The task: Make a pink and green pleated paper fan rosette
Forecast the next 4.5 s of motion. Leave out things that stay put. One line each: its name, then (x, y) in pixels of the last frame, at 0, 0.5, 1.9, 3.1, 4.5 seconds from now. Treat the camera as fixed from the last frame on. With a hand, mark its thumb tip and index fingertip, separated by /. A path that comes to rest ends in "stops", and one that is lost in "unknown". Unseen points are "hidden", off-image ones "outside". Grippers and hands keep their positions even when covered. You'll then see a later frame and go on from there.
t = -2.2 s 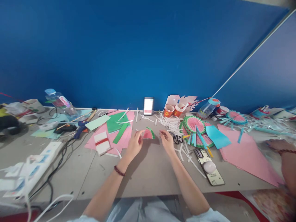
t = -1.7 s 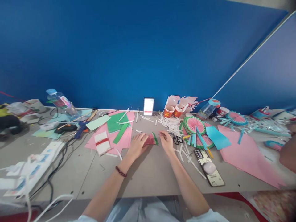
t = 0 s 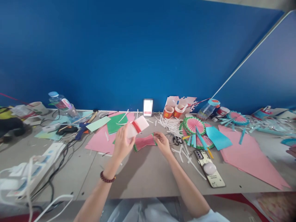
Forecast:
white foam card wound with red thread: (137, 127) (150, 132) (149, 142) (130, 126) (123, 131)
left hand: (134, 135)/(128, 122) (146, 142)/(147, 133) (144, 146)/(150, 141) (122, 129)/(130, 129) (133, 137)/(127, 140)
right hand: (155, 137)/(154, 134) (154, 138)/(154, 133) (170, 131)/(171, 133) (174, 130)/(173, 134) (182, 142)/(179, 141)

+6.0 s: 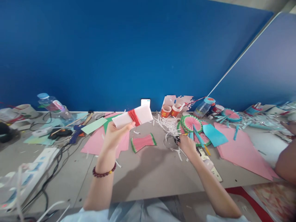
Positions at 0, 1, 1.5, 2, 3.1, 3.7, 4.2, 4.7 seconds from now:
white foam card wound with red thread: (134, 117) (129, 112) (129, 114) (134, 118) (136, 122) stops
black-handled scissors: (176, 139) (172, 135) (149, 130) (151, 131) stops
left hand: (135, 123)/(132, 119) (130, 118)/(128, 112) (131, 117)/(130, 111) (135, 122)/(134, 117) (135, 125)/(133, 120) (135, 125)/(133, 119) (133, 126)/(130, 120) (136, 125)/(136, 119)
right hand: (180, 142)/(180, 140) (173, 139)/(175, 136) (154, 135)/(153, 130) (155, 135)/(154, 134) (158, 134)/(155, 135) (159, 134)/(157, 135) stops

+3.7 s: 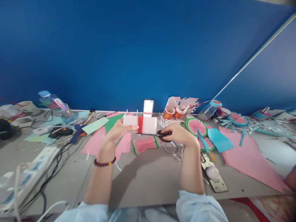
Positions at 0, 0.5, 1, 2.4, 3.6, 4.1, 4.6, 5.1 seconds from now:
left hand: (138, 128)/(136, 121) (136, 129)/(133, 122) (140, 128)/(139, 121) (141, 126)/(140, 121) (140, 129)/(139, 124) (141, 128)/(141, 125) (140, 128)/(139, 124) (142, 127)/(142, 123)

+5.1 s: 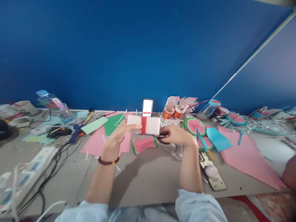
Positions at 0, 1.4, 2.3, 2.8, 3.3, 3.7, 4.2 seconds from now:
left hand: (141, 127)/(141, 122) (143, 124)/(142, 123) (145, 125)/(146, 119) (145, 125)/(146, 120) stops

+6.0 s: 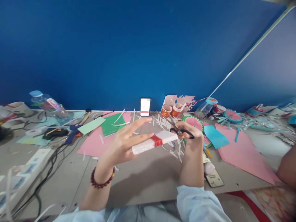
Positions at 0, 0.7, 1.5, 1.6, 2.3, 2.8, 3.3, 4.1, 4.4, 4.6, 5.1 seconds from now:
white foam card wound with red thread: (156, 141) (148, 147) (150, 147) (150, 147) (150, 147) (150, 148) (152, 149) (152, 150) (146, 145) (139, 141) (134, 115)
black-handled scissors: (177, 129) (165, 140) (165, 140) (165, 140) (165, 139) (163, 140) (161, 140) (162, 140) (165, 138) (171, 134) (157, 125)
left hand: (146, 145)/(156, 136) (141, 149)/(150, 148) (143, 148)/(151, 149) (144, 149)/(151, 149) (143, 150)/(150, 149) (143, 150)/(150, 150) (144, 150)/(152, 150) (145, 153)/(152, 152) (142, 148)/(146, 149) (136, 144)/(138, 147) (134, 120)/(135, 111)
right hand: (179, 133)/(175, 136) (170, 150)/(169, 147) (167, 150)/(168, 147) (167, 150)/(168, 147) (166, 148)/(169, 147) (167, 151)/(165, 148) (165, 151)/(164, 147) (164, 150)/(164, 147) (167, 148)/(166, 146) (172, 143)/(168, 140) (155, 128)/(160, 131)

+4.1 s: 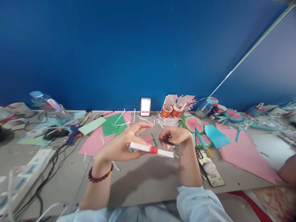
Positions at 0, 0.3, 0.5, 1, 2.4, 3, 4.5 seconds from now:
pink and green pleated paper strip: (147, 141) (147, 141) (147, 141) (147, 141) (147, 141) (147, 141) (141, 142)
white foam card wound with red thread: (153, 150) (147, 145) (140, 141) (134, 115) (128, 110) (120, 122) (120, 123)
black-handled scissors: (162, 140) (165, 138) (172, 134) (157, 124) (151, 125) stops
left hand: (146, 153)/(153, 152) (143, 148)/(147, 149) (137, 144)/(139, 147) (134, 120)/(136, 111) (128, 113)/(131, 109) (121, 125)/(111, 118) (140, 142)/(140, 141)
right hand: (165, 150)/(165, 147) (168, 148)/(167, 145) (173, 142)/(168, 140) (155, 127)/(160, 131) (153, 117)/(154, 119) (161, 119)/(160, 124) (158, 133)/(158, 136)

